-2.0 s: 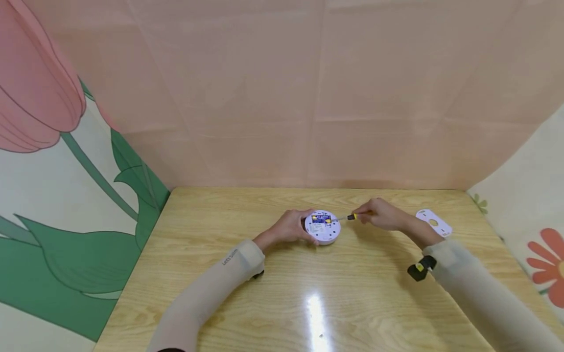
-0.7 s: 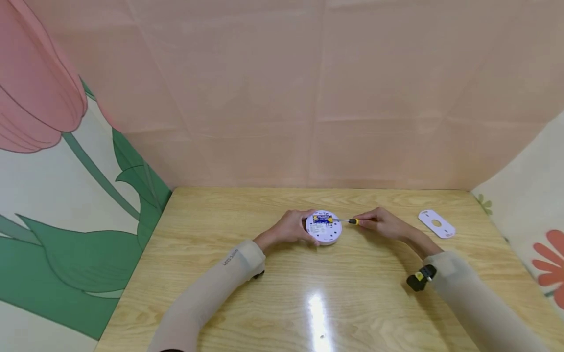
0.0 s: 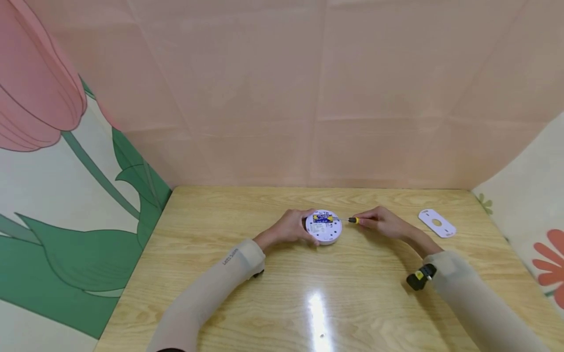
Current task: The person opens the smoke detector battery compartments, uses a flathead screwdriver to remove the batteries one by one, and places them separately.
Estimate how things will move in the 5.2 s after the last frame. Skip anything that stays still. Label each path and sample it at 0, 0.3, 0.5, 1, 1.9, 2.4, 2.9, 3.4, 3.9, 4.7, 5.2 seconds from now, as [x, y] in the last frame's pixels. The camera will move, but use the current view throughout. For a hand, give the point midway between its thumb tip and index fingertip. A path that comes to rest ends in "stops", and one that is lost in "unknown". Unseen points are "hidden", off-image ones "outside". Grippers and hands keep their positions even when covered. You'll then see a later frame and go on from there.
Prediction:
yellow-handled flathead screwdriver: [356, 220] [356, 220] [356, 220] [357, 220] [361, 219] [362, 219] [363, 219] [367, 217] stops
blue and yellow battery: [323, 216] [323, 216] [323, 216] [323, 216] [323, 216] [322, 216] [319, 217] [316, 221] [316, 225] [317, 228] [319, 229]
right hand: [367, 221] [367, 220] [368, 220] [368, 221] [371, 220] [373, 219] [375, 219] [379, 217] stops

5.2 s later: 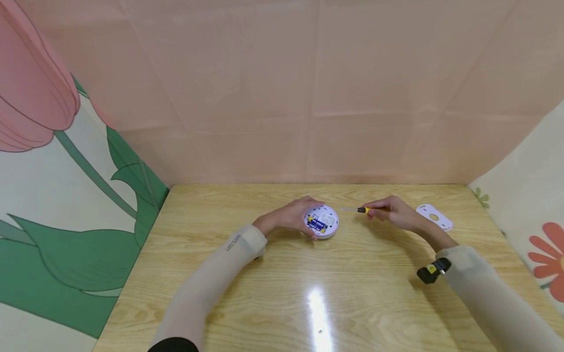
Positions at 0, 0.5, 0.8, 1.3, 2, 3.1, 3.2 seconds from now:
yellow-handled flathead screwdriver: [366, 210] [365, 210] [365, 209] [360, 211] [353, 212] [344, 215] [343, 215]
right hand: [376, 210] [377, 211] [375, 209] [371, 211] [366, 213] stops

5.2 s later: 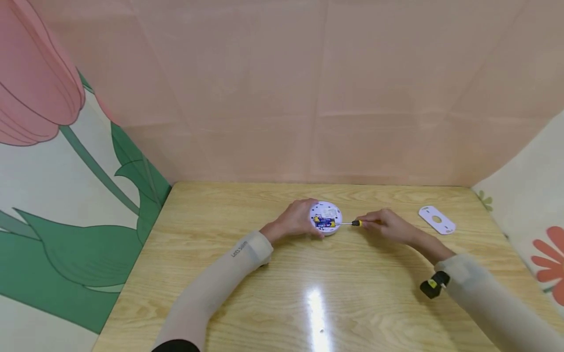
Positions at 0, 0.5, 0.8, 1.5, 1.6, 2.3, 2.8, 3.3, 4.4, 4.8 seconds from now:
yellow-handled flathead screwdriver: [360, 223] [359, 224] [359, 224] [359, 225] [359, 224] [361, 224] [362, 223] [370, 212] [375, 198] [373, 199]
right hand: [370, 224] [370, 225] [370, 224] [369, 223] [369, 223] [370, 224] [372, 223] [380, 214] [386, 199] [384, 200]

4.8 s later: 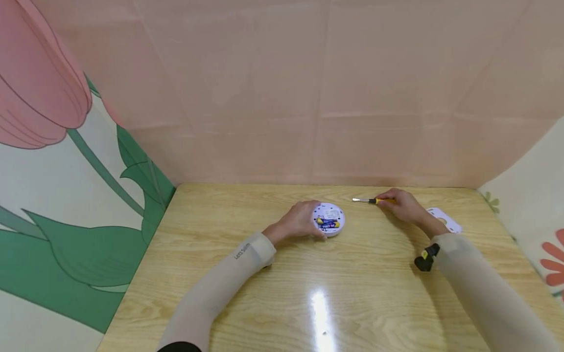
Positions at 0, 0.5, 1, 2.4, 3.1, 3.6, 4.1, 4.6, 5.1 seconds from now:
right hand: [388, 201] [388, 201] [389, 199] [367, 204] [351, 216] [342, 222] [340, 226] stops

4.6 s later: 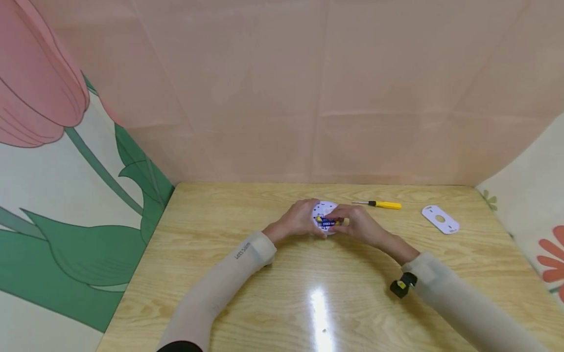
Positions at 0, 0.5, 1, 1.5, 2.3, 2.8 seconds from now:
blue and yellow battery: [330, 224] [331, 224] [333, 224] [338, 221] [351, 218] [368, 215]
right hand: [338, 225] [338, 226] [339, 226] [344, 223] [358, 218] [374, 216]

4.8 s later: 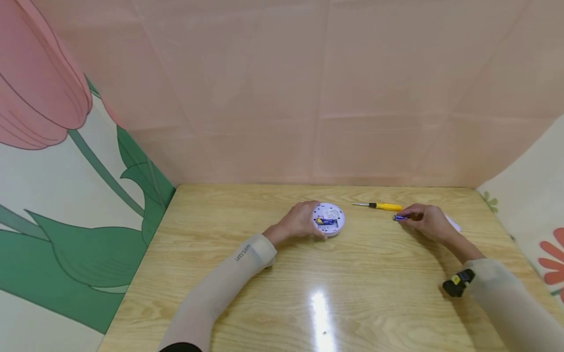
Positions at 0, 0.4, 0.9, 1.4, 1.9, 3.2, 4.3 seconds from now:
right hand: [410, 219] [409, 220] [408, 216] [398, 211] [385, 210] [347, 217] [332, 222]

